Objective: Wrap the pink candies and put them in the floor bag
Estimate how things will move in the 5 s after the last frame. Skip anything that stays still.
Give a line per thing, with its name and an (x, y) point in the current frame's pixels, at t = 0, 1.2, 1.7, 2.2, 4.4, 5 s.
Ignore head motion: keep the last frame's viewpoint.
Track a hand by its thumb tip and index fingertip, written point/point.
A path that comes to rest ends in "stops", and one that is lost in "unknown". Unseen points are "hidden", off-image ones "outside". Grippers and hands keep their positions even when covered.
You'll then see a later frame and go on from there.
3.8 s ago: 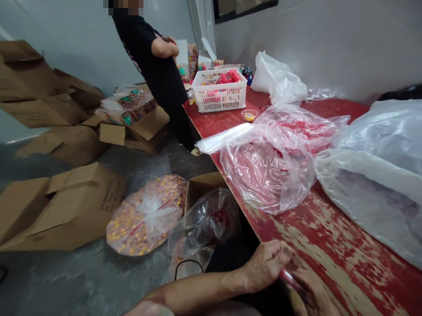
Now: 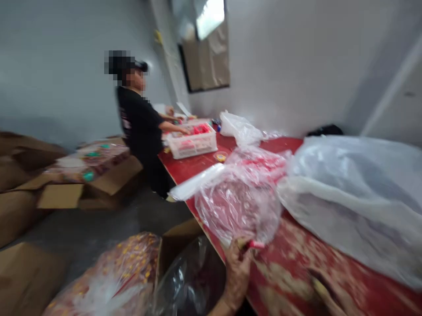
pink candy stick: (255, 245) outside outside outside outside outside
left hand: (254, 247)/(254, 241) outside outside (244, 288)/outside (262, 269)/(281, 301) (284, 275)/outside
right hand: (314, 279)/(306, 271) outside outside outside outside outside

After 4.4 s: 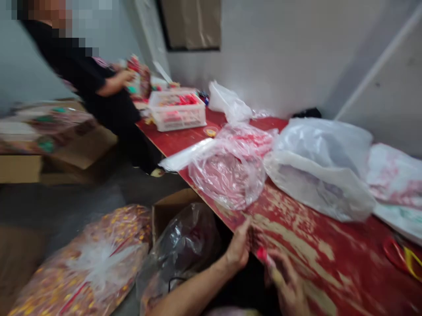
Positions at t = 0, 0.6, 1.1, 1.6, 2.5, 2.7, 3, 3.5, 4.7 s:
pink candy stick: (262, 255) (263, 263) (260, 276) (254, 272) (250, 258) (250, 259) (250, 271) (238, 263) hidden
left hand: (250, 217)/(262, 235) (265, 220)/(277, 249) (268, 232)/(280, 277) (253, 224)/(268, 260) (247, 213)/(267, 234) (248, 214)/(267, 236) (251, 222)/(268, 252) (236, 221)/(250, 245) (217, 263)/(211, 270)

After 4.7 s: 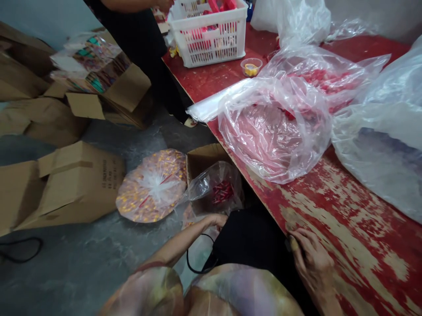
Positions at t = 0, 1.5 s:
left hand: (238, 217)/(232, 222) (236, 214)/(240, 213)
right hand: (295, 241)/(291, 233) (248, 238)/(249, 228)

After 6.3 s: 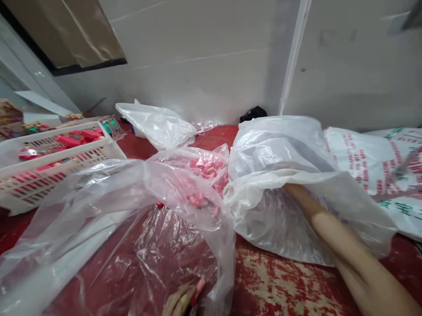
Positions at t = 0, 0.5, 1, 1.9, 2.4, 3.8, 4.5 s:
pink candy stick: hidden hidden (197, 290) outside outside hidden hidden
clear plastic bag of pink candies: hidden hidden (163, 235) (137, 287) stops

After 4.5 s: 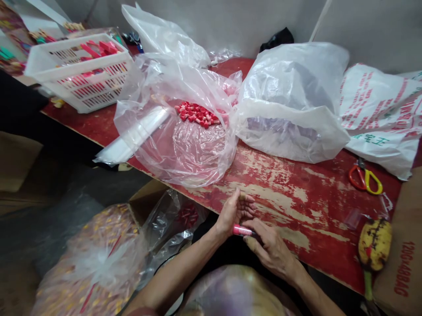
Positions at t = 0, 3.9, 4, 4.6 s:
pink candy stick: (243, 231) (243, 227) (245, 225) (228, 220)
left hand: (239, 186)/(253, 201) (235, 207)/(238, 223) (232, 206)/(237, 221) (221, 206)/(227, 218)

